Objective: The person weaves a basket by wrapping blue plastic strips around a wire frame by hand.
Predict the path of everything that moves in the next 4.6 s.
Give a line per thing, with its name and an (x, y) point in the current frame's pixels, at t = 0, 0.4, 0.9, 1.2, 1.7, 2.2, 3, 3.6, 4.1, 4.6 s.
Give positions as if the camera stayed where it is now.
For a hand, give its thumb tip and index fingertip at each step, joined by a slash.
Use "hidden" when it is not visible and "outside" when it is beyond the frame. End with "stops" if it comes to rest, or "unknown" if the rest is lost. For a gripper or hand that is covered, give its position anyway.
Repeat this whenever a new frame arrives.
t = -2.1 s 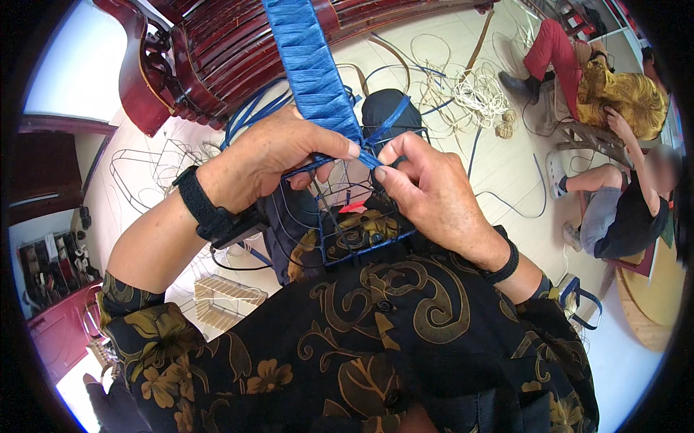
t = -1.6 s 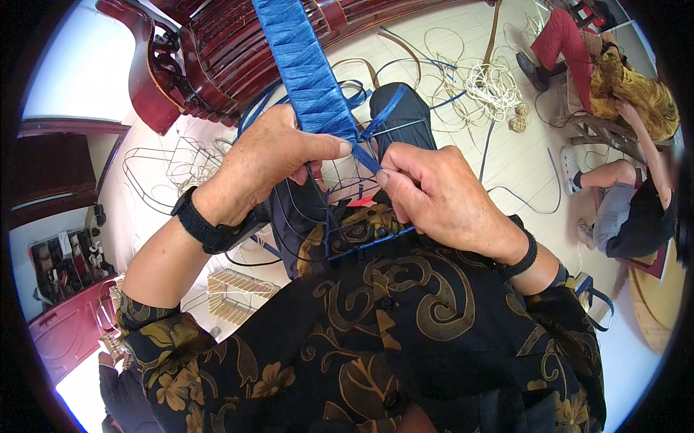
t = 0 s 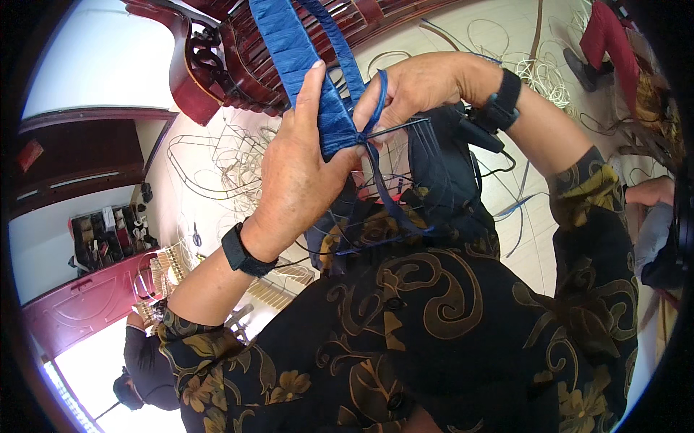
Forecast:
long blue plastic strip: (384, 193) (384, 194) (391, 185) (390, 186) (392, 184) (385, 106) (417, 90) (460, 67) (538, 105) (544, 143)
left hand: (351, 150)/(316, 64) (354, 147)/(314, 66) (350, 151)/(315, 69) (346, 152)/(317, 71) (348, 154)/(319, 75) (337, 149)/(314, 71) (354, 121)/(349, 117) (353, 125)/(338, 135) (351, 121)/(345, 129) (358, 118)/(342, 146)
right hand: (371, 139)/(366, 146) (376, 160)/(363, 166) (371, 124)/(347, 134) (367, 107)/(348, 126) (366, 127)/(373, 129) (395, 56)/(395, 75) outside/(478, 16) (540, 30)/(553, 29) unknown

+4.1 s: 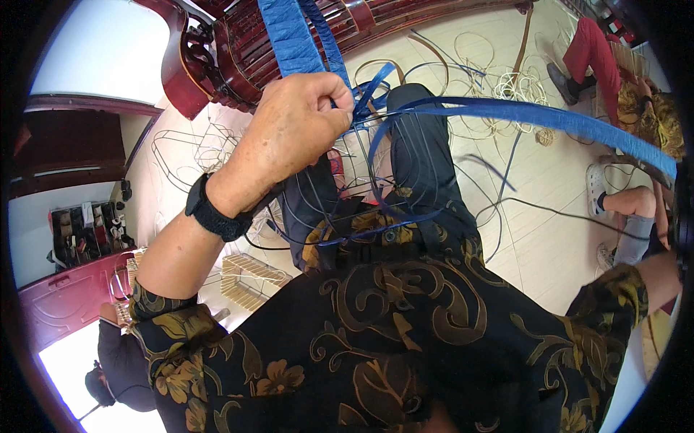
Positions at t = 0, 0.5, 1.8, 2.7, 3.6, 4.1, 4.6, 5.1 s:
wire basket frame with blue-wrapped handle: (342, 141) (340, 145) (358, 144) (351, 142) (346, 147) (345, 145) (355, 161) (348, 159)
long blue plastic strip: (520, 113) (525, 152) (415, 137) (422, 142) (379, 120) (373, 122) (379, 153) (372, 148)
left hand: (348, 110)/(342, 118) (355, 108)/(338, 133) (356, 121)/(337, 141) (355, 117)/(347, 135) (360, 114)/(341, 134) (361, 113)/(341, 138) (360, 121)/(360, 134) (321, 151)/(324, 114)
right hand: (652, 150)/(654, 146) (658, 254)/(661, 252) (419, 135)/(406, 102) (634, 235)/(635, 241) (399, 109)/(392, 104) (403, 118)/(402, 113) (397, 193)/(403, 183) (400, 181)/(385, 165)

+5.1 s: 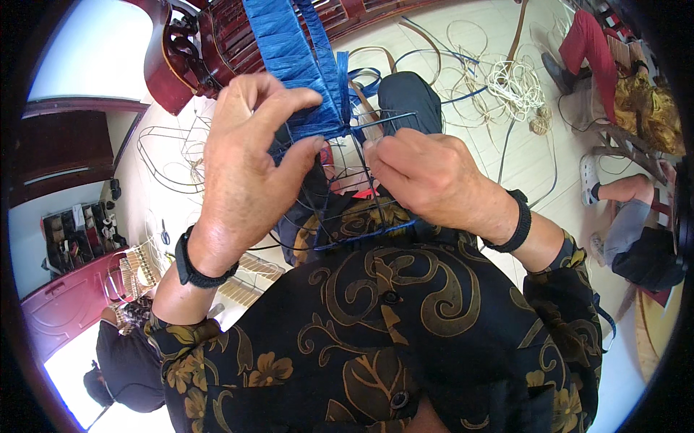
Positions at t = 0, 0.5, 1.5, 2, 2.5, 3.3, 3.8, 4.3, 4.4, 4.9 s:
wire basket frame with blue-wrapped handle: (334, 149) (330, 148) (332, 145) (331, 151) (318, 153) (323, 151) (323, 151) (330, 149) (330, 148) (335, 145)
long blue plastic strip: (359, 136) (355, 137) (404, 168) (397, 169) (398, 161) (397, 159) (396, 158) (400, 156) (402, 154) (407, 145)
left hand: (306, 142)/(308, 102) (312, 138)/(340, 106) (334, 124)/(325, 127) (328, 131)/(323, 132) (290, 103)/(291, 82) (317, 132)/(291, 121) (319, 135)/(295, 120) (330, 142)/(310, 118) (330, 139)/(309, 119) (329, 120)/(313, 113)
right hand: (389, 171)/(373, 154) (382, 170)/(392, 168) (403, 94)/(414, 93) (349, 157)/(355, 154) (354, 151)/(350, 146) (346, 148)/(359, 138) (343, 149)/(358, 140) (346, 142)/(363, 135) (352, 143)/(368, 137) (358, 135)/(356, 129)

